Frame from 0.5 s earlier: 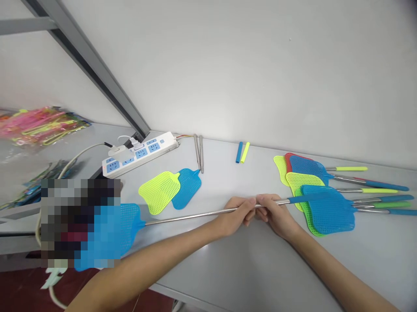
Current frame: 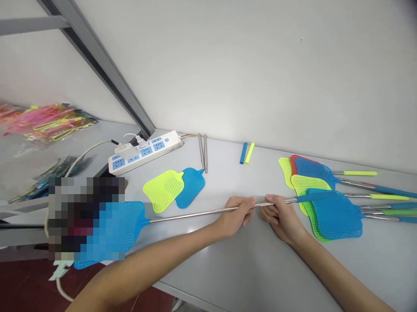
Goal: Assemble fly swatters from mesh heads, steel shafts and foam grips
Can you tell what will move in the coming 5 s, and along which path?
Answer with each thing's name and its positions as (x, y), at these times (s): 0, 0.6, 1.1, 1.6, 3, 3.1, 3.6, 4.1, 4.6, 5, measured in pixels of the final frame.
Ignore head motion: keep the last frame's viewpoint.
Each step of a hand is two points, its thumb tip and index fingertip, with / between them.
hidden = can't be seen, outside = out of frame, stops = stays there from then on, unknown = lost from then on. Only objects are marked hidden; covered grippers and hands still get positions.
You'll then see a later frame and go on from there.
blue fly swatter with telescopic steel shaft and blue grip: (202, 213) (197, 219) (195, 223) (194, 221) (211, 206) (212, 207) (231, 212) (251, 218) (236, 216) (208, 215)
left hand: (254, 197)/(245, 220) (253, 196)/(244, 219) (259, 200)/(256, 223) (260, 200)/(256, 223) (269, 209)/(256, 227) (269, 210)/(254, 225) (274, 218)/(252, 224) (274, 218)/(251, 223) (274, 223)/(251, 226) (278, 224)/(259, 236)
right hand: (265, 195)/(279, 213) (282, 185)/(286, 209) (273, 189)/(281, 212) (272, 192)/(278, 213) (269, 208)/(280, 226) (272, 210)/(283, 228) (289, 219)/(301, 243) (318, 228)/(333, 254) (317, 227)/(333, 255) (296, 219)/(310, 244)

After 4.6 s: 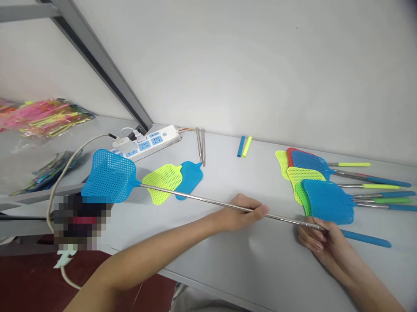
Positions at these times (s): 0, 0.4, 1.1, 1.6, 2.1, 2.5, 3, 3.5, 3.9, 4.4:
blue fly swatter with telescopic steel shaft and blue grip: (233, 206) (206, 205) (182, 193) (180, 203) (178, 196) (177, 209) (186, 192) (210, 195) (247, 180) (259, 186)
left hand: (269, 210)/(247, 215) (272, 211)/(255, 224) (262, 196)/(255, 220) (266, 201)/(251, 221) (268, 199)/(249, 222) (270, 203)/(254, 225) (269, 200)/(249, 216) (260, 192)/(252, 213) (228, 164)/(235, 174) (230, 169)/(238, 178)
right hand: (311, 215)/(324, 240) (291, 208)/(303, 230) (274, 196)/(282, 223) (271, 199)/(282, 228) (268, 198)/(273, 230) (265, 200)/(275, 222) (270, 200)/(285, 220) (284, 196)/(300, 217) (326, 185)/(334, 206) (298, 189)/(294, 191)

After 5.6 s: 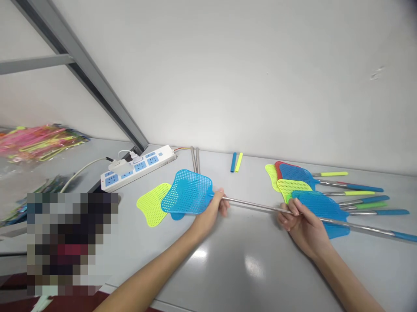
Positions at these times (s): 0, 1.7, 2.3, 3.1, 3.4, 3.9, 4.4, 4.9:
blue fly swatter with telescopic steel shaft and blue grip: (287, 211) (298, 225) (309, 222) (317, 220) (311, 222) (307, 223) (309, 223) (307, 218)
right hand: (295, 200)/(295, 213) (277, 215)/(275, 222) (282, 205)/(280, 209) (282, 203)/(280, 206) (281, 205)/(283, 212) (277, 206)/(282, 218) (269, 207)/(274, 214) (268, 205)/(273, 211)

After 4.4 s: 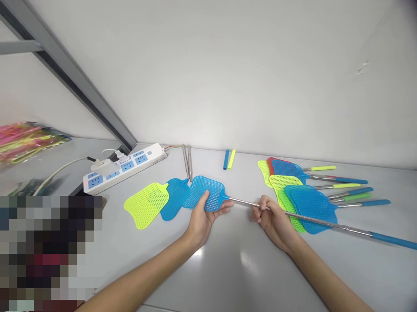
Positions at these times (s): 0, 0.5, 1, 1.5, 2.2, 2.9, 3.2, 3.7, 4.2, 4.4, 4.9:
blue fly swatter with telescopic steel shaft and blue grip: (300, 217) (297, 213) (298, 214) (297, 218) (295, 221) (295, 221) (292, 218) (274, 208) (277, 211) stops
left hand: (211, 190)/(222, 193) (208, 189)/(224, 194) (216, 197)/(231, 200) (222, 199)/(238, 201) (221, 196)/(236, 200) (225, 197)/(238, 202) (214, 193)/(228, 197) (199, 188)/(215, 190) (202, 189)/(217, 193) (202, 191)/(220, 196) (203, 197)/(222, 201)
right hand: (261, 203)/(266, 210) (260, 201)/(265, 207) (261, 201)/(267, 211) (256, 205)/(260, 214) (258, 201)/(255, 207) (258, 200)/(254, 204) (262, 199)/(258, 204) (276, 195)/(274, 208) (277, 196)/(269, 204) (277, 196)/(269, 203) (278, 197)/(268, 207)

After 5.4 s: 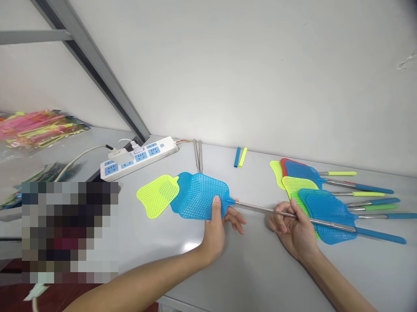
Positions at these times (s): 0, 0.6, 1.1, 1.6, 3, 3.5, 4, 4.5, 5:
blue fly swatter with telescopic steel shaft and blue grip: (293, 216) (286, 218) (289, 216) (304, 224) (308, 222) (307, 221) (305, 220) stops
left hand: (220, 196)/(237, 202) (229, 207)/(253, 212) (229, 200)/(248, 213) (231, 200)/(245, 212) (233, 201)/(252, 226) (233, 201)/(252, 223) (233, 200)/(251, 212) stops
right hand: (292, 199)/(282, 210) (288, 202)/(273, 212) (287, 201)/(282, 217) (304, 206)/(297, 225) (306, 205)/(300, 221) (305, 204)/(299, 221) (301, 202)/(295, 219) stops

